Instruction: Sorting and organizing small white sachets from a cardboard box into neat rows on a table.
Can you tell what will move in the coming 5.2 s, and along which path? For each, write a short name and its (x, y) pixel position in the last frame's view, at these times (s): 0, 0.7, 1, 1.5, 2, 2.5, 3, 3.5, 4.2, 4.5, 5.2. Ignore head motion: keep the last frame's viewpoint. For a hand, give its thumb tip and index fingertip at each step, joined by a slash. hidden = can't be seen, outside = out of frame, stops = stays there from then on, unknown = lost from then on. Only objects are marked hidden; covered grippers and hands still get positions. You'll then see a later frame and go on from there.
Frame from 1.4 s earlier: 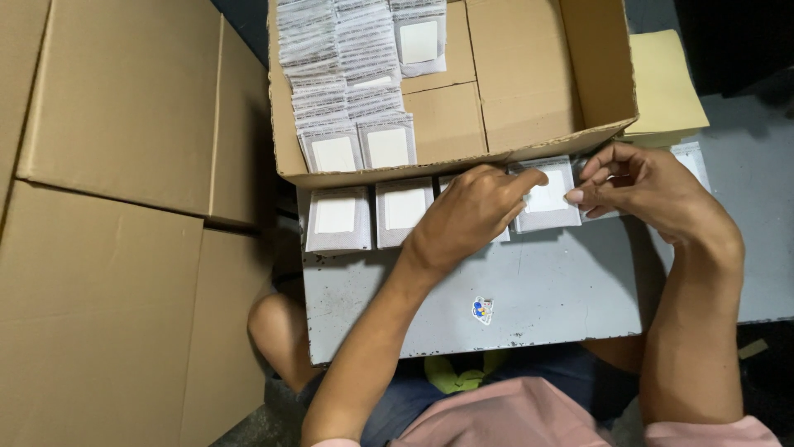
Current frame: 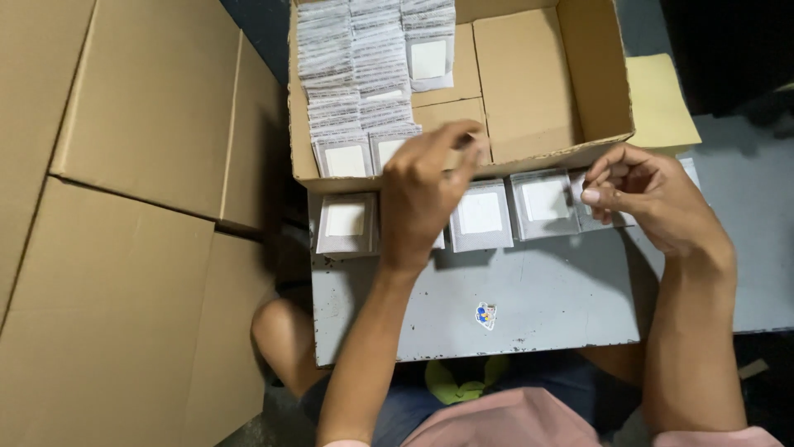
small bunch of white sachets: (429, 61) (429, 61) (429, 61) (427, 59) (426, 30) (401, 84) (402, 100) (423, 116) (427, 144) (421, 136) (410, 126)
left hand: (479, 143)/(477, 124) (390, 145)/(365, 116) (387, 144)/(363, 120) (389, 141)/(361, 115) (392, 145)/(365, 117) (357, 104)/(337, 82) (392, 114)/(369, 99) (390, 115)/(389, 116) (394, 118)/(370, 94) (394, 117)/(394, 136) (400, 124)/(387, 137)
right hand: (583, 199)/(589, 184) (465, 109)/(474, 99) (446, 82)/(451, 73) (437, 61)/(455, 58) (440, 27)/(451, 26) (425, 87)/(421, 70) (414, 101)/(414, 83) (420, 97)/(417, 84) (413, 119)/(414, 125) (415, 110)/(419, 117) (417, 98)/(417, 95)

